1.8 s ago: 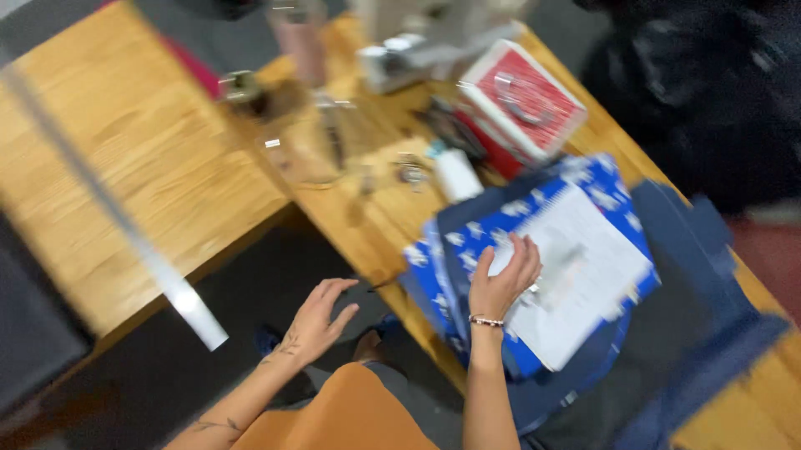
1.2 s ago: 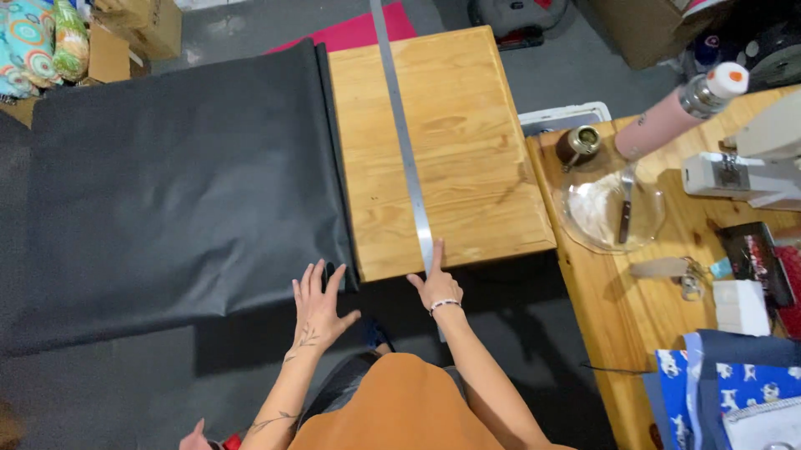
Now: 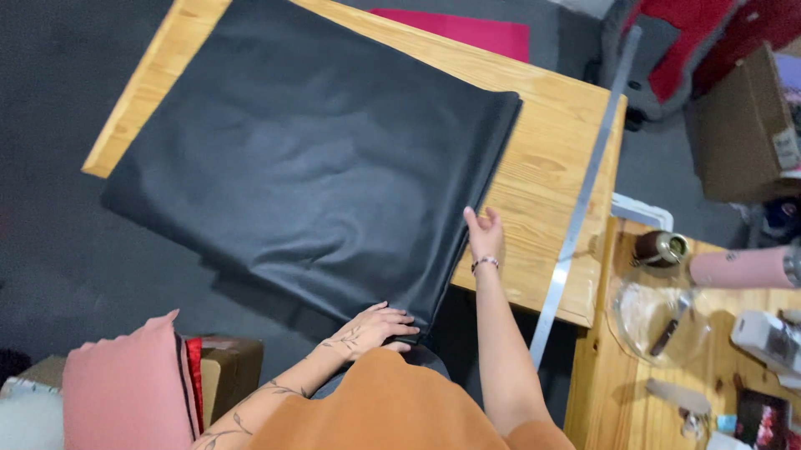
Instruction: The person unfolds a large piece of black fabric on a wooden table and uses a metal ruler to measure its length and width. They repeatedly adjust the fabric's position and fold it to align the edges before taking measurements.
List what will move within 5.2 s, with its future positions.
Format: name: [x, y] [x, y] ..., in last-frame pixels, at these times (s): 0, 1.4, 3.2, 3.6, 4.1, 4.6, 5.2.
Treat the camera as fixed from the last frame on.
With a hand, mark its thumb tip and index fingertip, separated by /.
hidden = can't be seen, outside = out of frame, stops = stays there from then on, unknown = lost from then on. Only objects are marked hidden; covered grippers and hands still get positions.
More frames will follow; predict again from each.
large black fabric: [319, 169] [352, 141] [315, 49] [326, 138] [318, 148] [309, 137] [334, 168]
left hand: [408, 348]/[416, 333] [437, 228]/[437, 224] [18, 126]/[28, 126] [53, 204]/[51, 202] [123, 210]/[131, 210] [208, 225]/[218, 226] [193, 255]/[200, 252]
right hand: [465, 210]/[486, 210] [368, 250]/[382, 243] [582, 186]/[595, 183] [531, 266]/[535, 290] [496, 298]/[494, 315] [470, 320]/[468, 344] [472, 356]/[472, 366]

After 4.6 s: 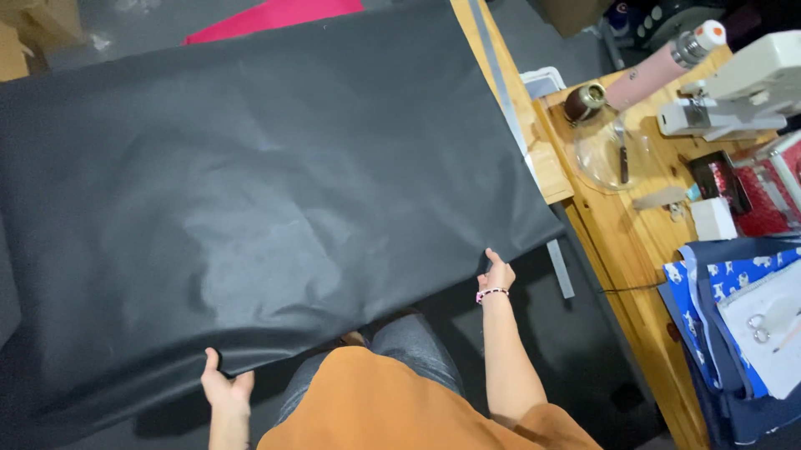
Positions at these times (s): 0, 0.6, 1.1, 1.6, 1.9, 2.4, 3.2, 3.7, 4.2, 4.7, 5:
large black fabric: [244, 200] [289, 211] [297, 218] [296, 208] [296, 208] [293, 213] [293, 213] [297, 214] [306, 214] [300, 220] [313, 221]
long metal ruler: [511, 115] [511, 115] [511, 115] [606, 272] [603, 221] [597, 131] [498, 135] [486, 137] [488, 152] [480, 147] [487, 157]
left hand: [211, 344]/[220, 338] [220, 379]/[223, 372] [259, 381]/[257, 390] [346, 344]/[347, 348] [387, 330]/[386, 338] [389, 330]/[387, 340] [391, 327]/[382, 339] [391, 326]/[379, 340] [390, 330]/[382, 341] [392, 332]/[382, 346] [390, 335]/[381, 351]
right hand: [486, 250]/[499, 268] [507, 274]/[512, 281] [538, 269]/[541, 287] [567, 267]/[553, 279] [562, 254]/[558, 254] [638, 221]/[605, 237] [522, 269]/[519, 279] [512, 266]/[511, 272] [506, 278]/[509, 275] [503, 276]/[504, 274] [513, 287]/[515, 283]

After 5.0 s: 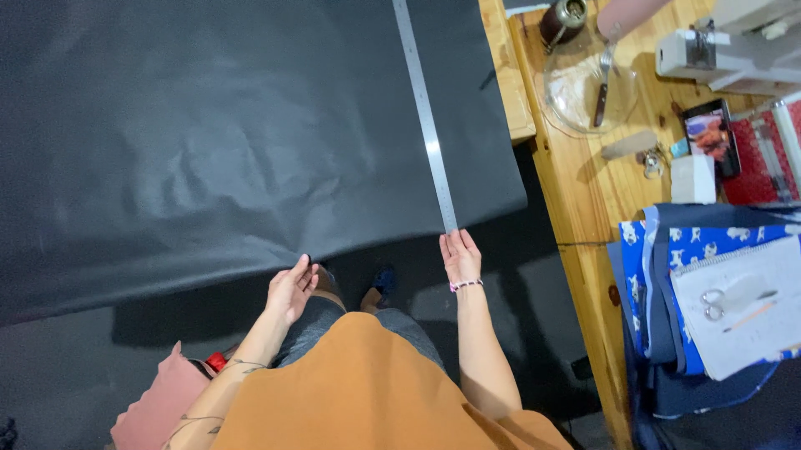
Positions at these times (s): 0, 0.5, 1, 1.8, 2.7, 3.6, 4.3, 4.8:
long metal ruler: [413, 65] [415, 68] [413, 56] [414, 54] [410, 44] [410, 45] [417, 69] [416, 65]
left hand: [309, 257]/[298, 272] [310, 257]/[301, 270] [312, 259]/[305, 270] [314, 259]/[308, 268] [296, 269]/[291, 286] [280, 266]/[277, 279] stops

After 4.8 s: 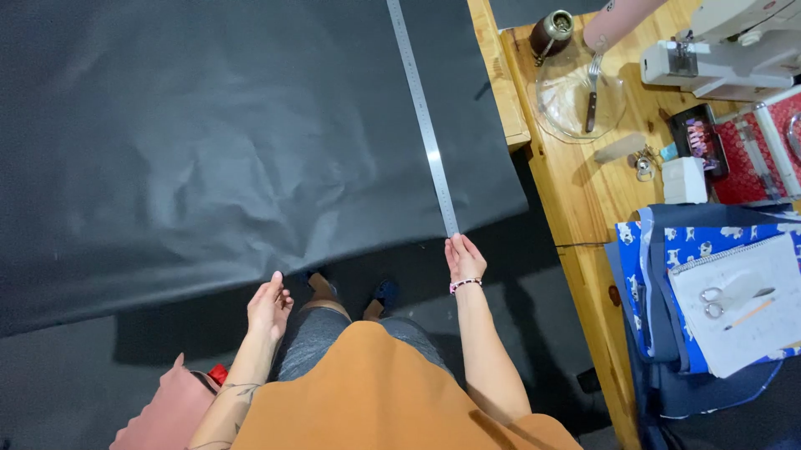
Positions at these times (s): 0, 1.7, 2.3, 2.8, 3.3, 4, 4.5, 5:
large black fabric: [225, 131] [220, 146] [231, 138] [227, 112] stops
long metal ruler: [413, 77] [403, 47] stops
left hand: [281, 273]/[279, 285] [11, 326]/[30, 328] [9, 328]/[45, 328] [84, 256]/[66, 247] [104, 272]/[111, 269] [307, 171]/[304, 154] [404, 116]/[393, 89] [435, 126]/[427, 93]
right hand: [453, 234]/[460, 235] [386, 212]/[388, 205] [259, 225]/[256, 201] [247, 219]/[244, 208] [276, 212]/[275, 205] [416, 240]/[417, 235] [469, 206]/[457, 207] [495, 171]/[467, 171]

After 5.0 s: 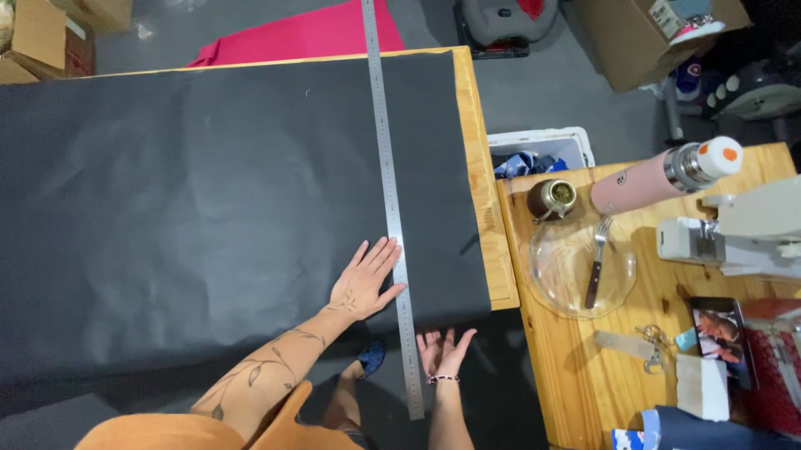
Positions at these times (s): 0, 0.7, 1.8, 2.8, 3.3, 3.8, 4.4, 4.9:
large black fabric: [213, 225] [235, 236] [245, 231] [204, 246] [215, 236] [215, 238] [214, 234] [208, 240]
long metal ruler: [389, 188] [390, 224] [395, 217] [391, 197] [391, 203] [392, 206] stops
left hand: [404, 286]/[399, 248] [405, 286]/[401, 247] [409, 288]/[404, 250] [406, 288]/[403, 249] [409, 297]/[402, 250] [411, 306]/[402, 249] stops
right hand: [474, 331]/[447, 314] [408, 386]/[412, 385] [425, 415]/[435, 411] stops

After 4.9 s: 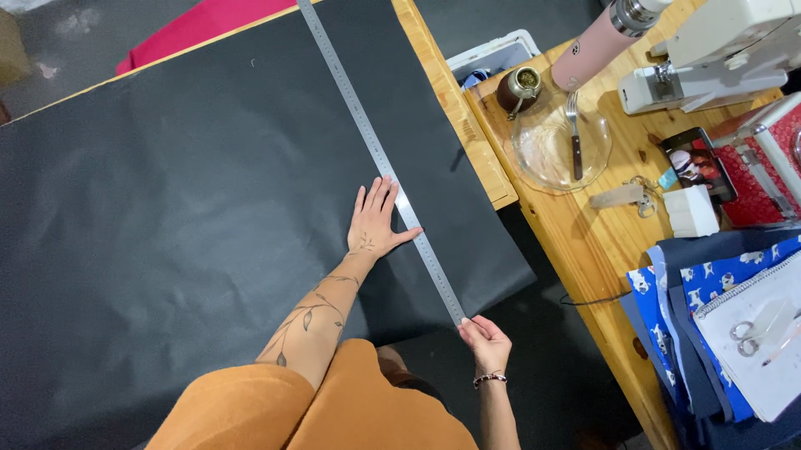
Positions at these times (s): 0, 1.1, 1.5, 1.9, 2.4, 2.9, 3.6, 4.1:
large black fabric: [213, 225] [214, 220] [213, 216] [222, 196] stops
long metal ruler: [374, 148] [376, 141] [375, 139] [372, 130] [366, 105] [446, 96] stops
left hand: [422, 230]/[396, 181] [423, 230]/[398, 181] [424, 229]/[399, 181] [424, 233]/[399, 183] [426, 233]/[398, 181] [414, 228]/[394, 182] [331, 264]/[314, 238] [239, 330]/[230, 317]
right hand: [464, 320]/[471, 318] [461, 321]/[468, 319] [462, 321]/[470, 318] [453, 310]/[464, 299] [441, 264]/[445, 244] [500, 240]/[504, 219] [504, 245]/[507, 236] [378, 260]/[373, 257]

